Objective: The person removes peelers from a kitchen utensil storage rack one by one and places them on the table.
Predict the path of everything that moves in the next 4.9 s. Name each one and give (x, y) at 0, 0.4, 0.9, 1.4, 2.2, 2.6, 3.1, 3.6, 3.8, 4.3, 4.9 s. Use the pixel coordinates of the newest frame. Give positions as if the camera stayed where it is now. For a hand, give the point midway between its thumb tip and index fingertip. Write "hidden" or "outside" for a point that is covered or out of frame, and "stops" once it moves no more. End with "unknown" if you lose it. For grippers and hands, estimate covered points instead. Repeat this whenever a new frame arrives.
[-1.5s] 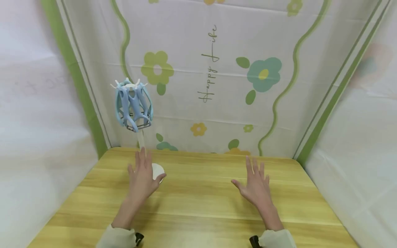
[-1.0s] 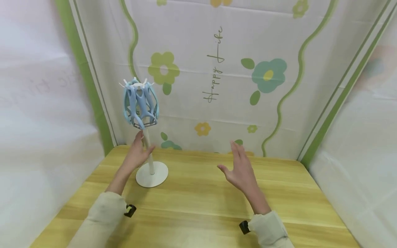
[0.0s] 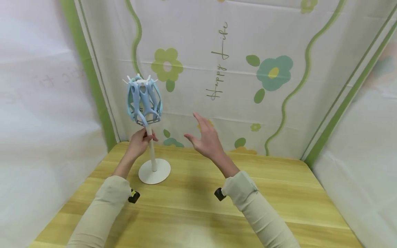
blue Y-shaped peeler: (147, 103) (147, 103) (147, 103) (146, 103) (149, 100) (165, 114) (186, 140) (192, 157) (191, 163) (185, 179) (183, 188)
right hand: (188, 124) (172, 113) (155, 107) (143, 103) (146, 100) (161, 113) (184, 137) (192, 154) (190, 161) (186, 171) (183, 182)

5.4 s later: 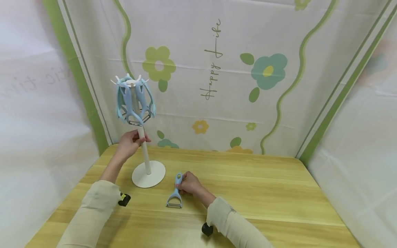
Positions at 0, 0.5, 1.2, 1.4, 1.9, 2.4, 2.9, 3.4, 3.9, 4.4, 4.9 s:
blue Y-shaped peeler: (143, 102) (143, 102) (143, 102) (143, 102) (143, 102) (143, 102) (141, 103) (147, 102) (162, 113) (177, 143) (185, 168)
right hand: (177, 185) (174, 190) (175, 179) (174, 168) (161, 132) (148, 104) (138, 100) (142, 97) (157, 110) (174, 140) (183, 163)

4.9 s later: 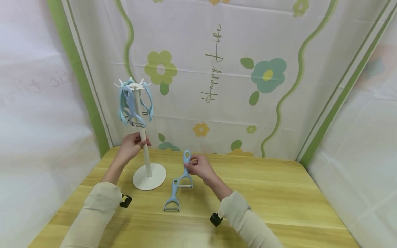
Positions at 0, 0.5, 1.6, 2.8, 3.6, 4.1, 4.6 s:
blue Y-shaped peeler: (186, 170) (190, 185) (190, 195) stops
right hand: (184, 165) (188, 175) (189, 185) (184, 163) (165, 121) (153, 101) (145, 97)

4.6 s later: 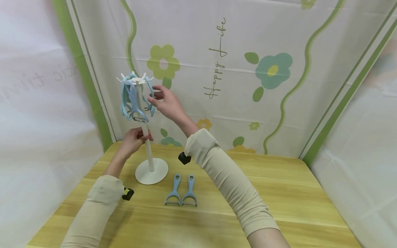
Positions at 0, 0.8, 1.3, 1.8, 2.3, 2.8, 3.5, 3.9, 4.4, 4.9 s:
light turquoise Y-shaped peeler: (153, 98) (157, 91) (162, 102) (173, 117) (185, 129) (194, 148) (203, 170) (206, 182) (206, 190) (206, 191)
right hand: (147, 92) (155, 86) (161, 97) (170, 115) (182, 128) (192, 148) (203, 166) (207, 177) (207, 183) (207, 186)

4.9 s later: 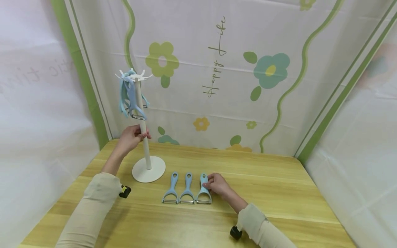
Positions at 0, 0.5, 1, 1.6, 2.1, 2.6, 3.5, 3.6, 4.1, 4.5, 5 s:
blue Y-shaped peeler: (133, 101) (133, 101) (133, 101) (133, 101) (133, 101) (133, 101) (139, 101) (140, 101) (144, 97) (157, 99) (174, 111)
right hand: (204, 184) (204, 183) (207, 173) (201, 166) (183, 143) (158, 113) (138, 99) (137, 100) (140, 98) (151, 99) (167, 111)

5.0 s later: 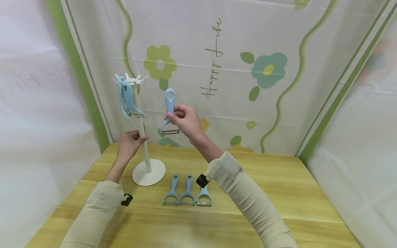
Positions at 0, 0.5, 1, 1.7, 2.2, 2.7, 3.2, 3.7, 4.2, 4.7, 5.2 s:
blue Y-shaped peeler: (170, 112) (181, 126) (193, 144) (205, 164) (214, 173) (220, 182) (219, 188) (219, 190) stops
right hand: (165, 113) (178, 126) (190, 144) (203, 164) (213, 173) (219, 182) (219, 187) (219, 189) (219, 188) (220, 181) (218, 173)

